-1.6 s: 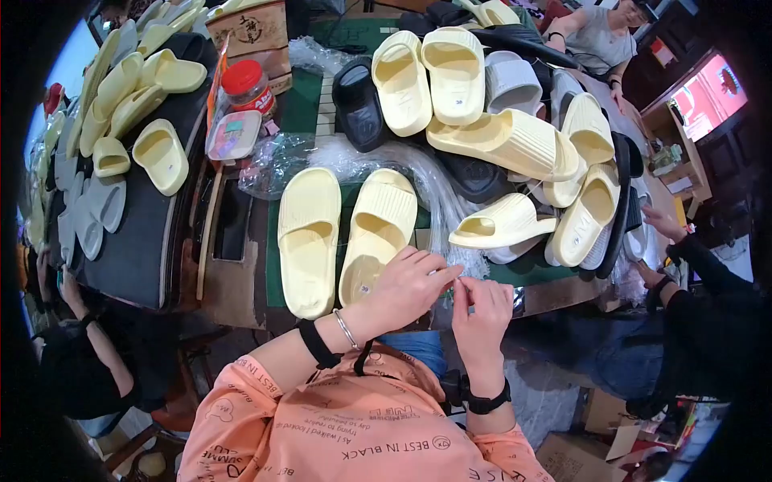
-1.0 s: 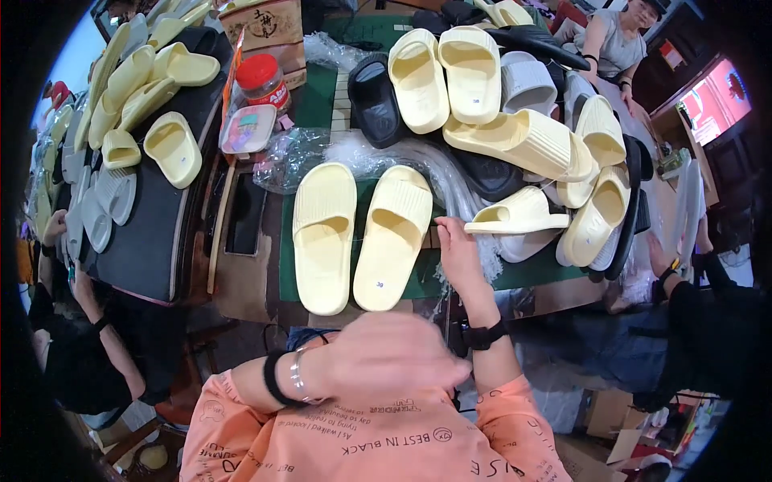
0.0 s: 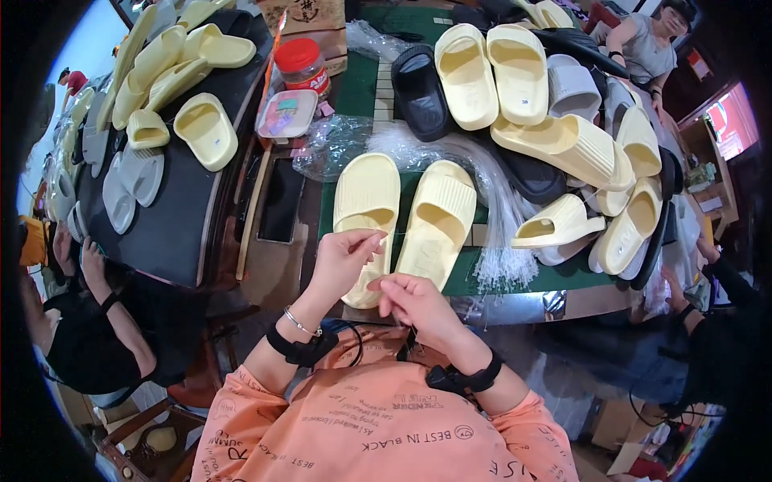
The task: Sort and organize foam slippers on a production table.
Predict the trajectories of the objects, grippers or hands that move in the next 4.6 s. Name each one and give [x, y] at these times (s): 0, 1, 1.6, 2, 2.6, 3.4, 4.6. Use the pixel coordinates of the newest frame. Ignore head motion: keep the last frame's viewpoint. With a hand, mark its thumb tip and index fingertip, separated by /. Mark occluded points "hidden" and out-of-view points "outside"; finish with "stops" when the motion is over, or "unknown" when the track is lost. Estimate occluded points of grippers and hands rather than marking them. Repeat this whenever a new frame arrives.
yellow foam slipper: [435, 227] [435, 227] [435, 227] [435, 221] [436, 216] [422, 243] [422, 243]
thin clear plastic tie: [381, 263] [379, 225] [412, 193] [434, 195] [435, 191] [395, 157] [394, 154]
left hand: [376, 238]/[382, 234] [384, 167]/[382, 170] [415, 145]/[416, 146] [456, 179]/[443, 177] [449, 181]/[439, 182] [376, 128]/[400, 134] [386, 153]/[393, 149]
right hand: [385, 284]/[370, 289] [389, 276]/[383, 285] [418, 264]/[412, 254] [421, 237]/[421, 228] [424, 235]/[423, 219] [399, 163]/[401, 158] [401, 160]/[404, 162]

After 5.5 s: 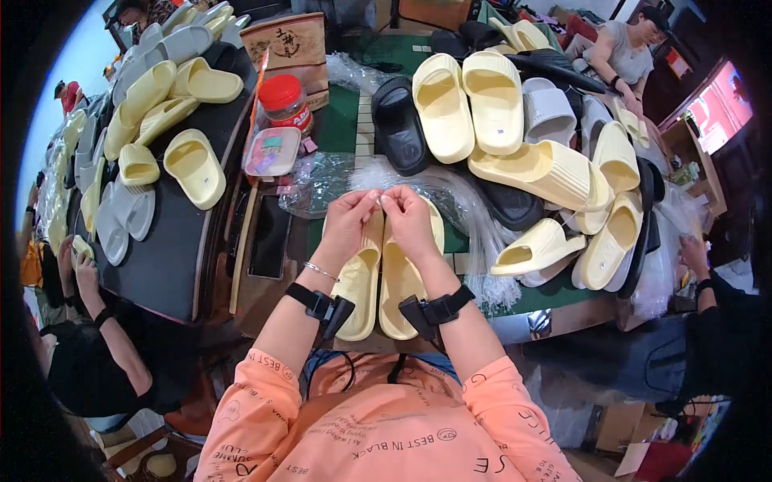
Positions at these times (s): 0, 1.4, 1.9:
yellow foam slipper: [359, 275] [467, 140] [608, 149]
yellow foam slipper: [405, 275] [576, 143] [618, 136]
left hand: [375, 195]/[380, 193] [252, 197]/[257, 183] [183, 219]/[179, 206]
right hand: [384, 198]/[384, 201] [497, 207]/[516, 190] [617, 143]/[627, 124]

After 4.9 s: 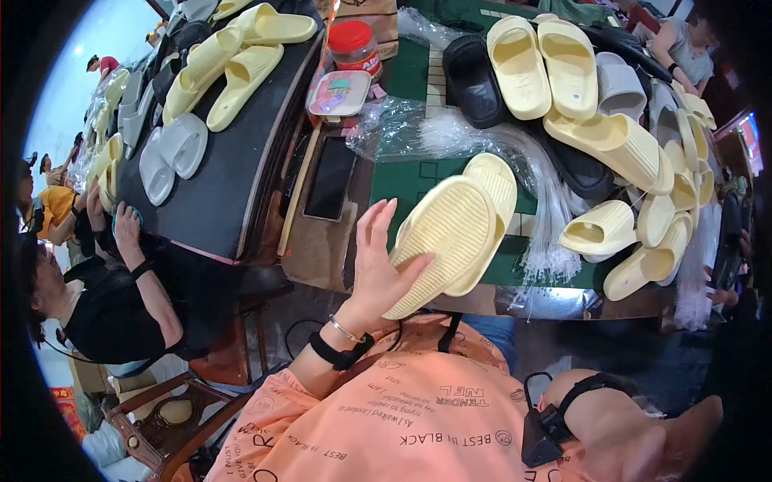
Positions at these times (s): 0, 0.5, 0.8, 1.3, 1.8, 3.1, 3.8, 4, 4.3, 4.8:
yellow foam slipper with size sticker: [492, 205] [492, 205] [492, 205] [466, 225] [471, 199] [478, 199] stops
yellow foam slipper: [440, 245] [403, 217] [403, 203] [412, 193] [414, 184] [424, 196] stops
thin clear plastic tie: hidden hidden hidden hidden hidden [523, 255] [501, 244] [471, 257] [468, 258] [558, 185]
left hand: [411, 256]/[379, 206] [405, 257]/[395, 207] [384, 211]/[378, 184] [450, 209]/[428, 207] [439, 199]/[424, 202] [516, 285]/[511, 291] [459, 265]/[455, 271] [461, 273]/[456, 275] [459, 260]/[455, 265] [519, 271]/[523, 265]
right hand: [607, 388]/[608, 399] [599, 389]/[603, 397] [599, 393]/[604, 397] [603, 388]/[607, 390] [552, 286]/[559, 298] [519, 237]/[517, 229] [568, 255]/[555, 229] [489, 271]/[483, 242] [477, 263]/[471, 254] [598, 85]/[591, 85]

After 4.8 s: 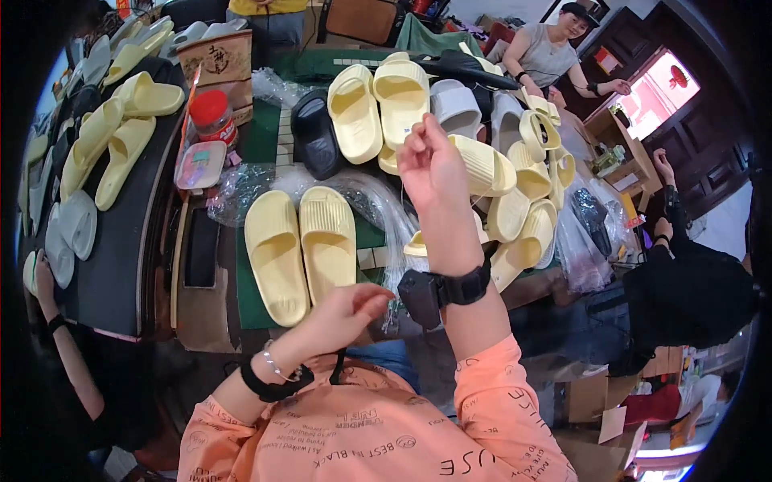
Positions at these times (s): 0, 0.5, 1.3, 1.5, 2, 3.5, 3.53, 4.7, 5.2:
thin clear plastic tie: [402, 217] [424, 222] [426, 226] [427, 224] [379, 257] [284, 245] [286, 245] [331, 249] [319, 251]
left hand: [382, 299]/[388, 293] [408, 312]/[421, 309] [410, 320]/[415, 328] [412, 324]/[415, 326] [349, 320]/[354, 325] [269, 188]/[270, 190] [270, 185]/[271, 188] [329, 193]/[330, 199] [323, 195]/[323, 203]
right hand: [434, 118]/[427, 120] [459, 115]/[455, 123] [443, 124]/[440, 121] [448, 122]/[445, 119] [413, 187]/[404, 186] [298, 284]/[290, 289] [305, 289]/[297, 295] [344, 284]/[338, 274] [318, 299]/[315, 291]

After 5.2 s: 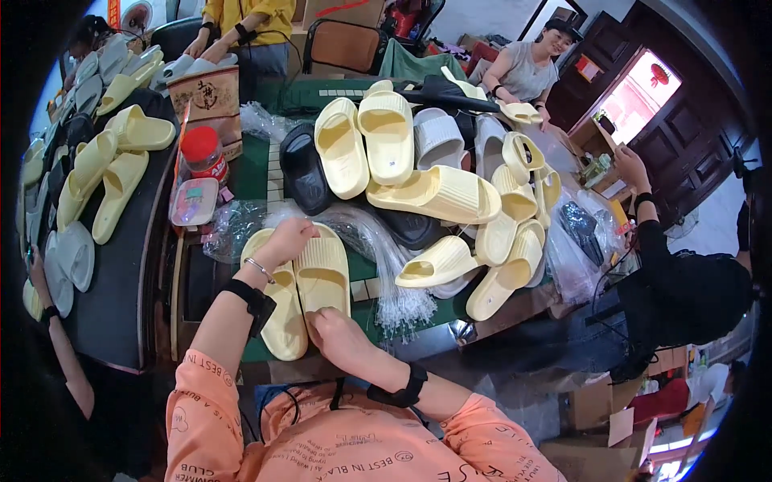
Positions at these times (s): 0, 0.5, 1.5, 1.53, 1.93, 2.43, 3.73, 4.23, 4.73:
yellow foam slipper with size sticker: [323, 275] [327, 276] [323, 291] stops
thin clear plastic tie: [314, 283] [315, 249] [287, 220] [285, 223] [287, 216] [294, 212] [294, 220] stops
left hand: [315, 228]/[315, 236] [316, 235]/[316, 236] [279, 211]/[281, 202] [280, 212]/[282, 203] [284, 219]/[290, 219] [283, 213]/[291, 212] [289, 219]/[291, 214] [289, 219]/[292, 215] [289, 223]/[293, 220]
right hand: [315, 330]/[312, 321] [309, 297]/[310, 279] [286, 224]/[284, 218] [285, 226]/[282, 220] [294, 213]/[294, 212] [305, 211]/[305, 213] [300, 220]/[300, 224] stops

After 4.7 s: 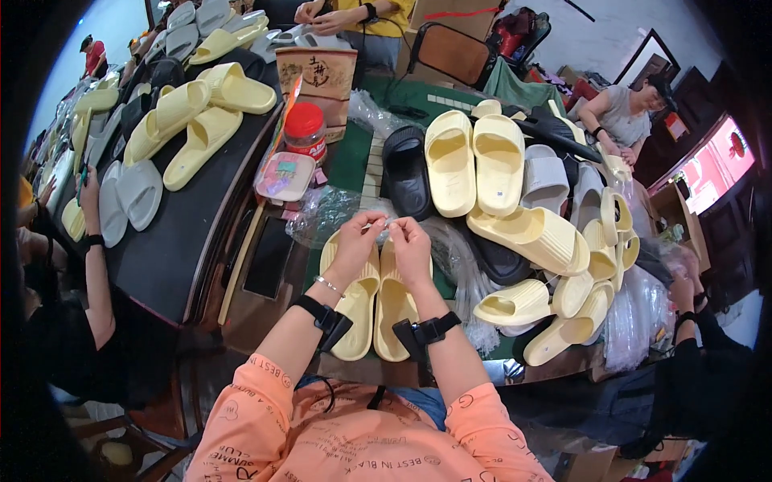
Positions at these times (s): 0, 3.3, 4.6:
yellow foam slipper with size sticker: [396, 304] [396, 304] [641, 269]
yellow foam slipper: [355, 301] [355, 301] [628, 272]
left hand: [382, 222]/[386, 220] [335, 314]/[344, 314] [289, 282]/[296, 278]
right hand: [393, 225]/[391, 228] [382, 313]/[388, 298] [628, 288]/[629, 276]

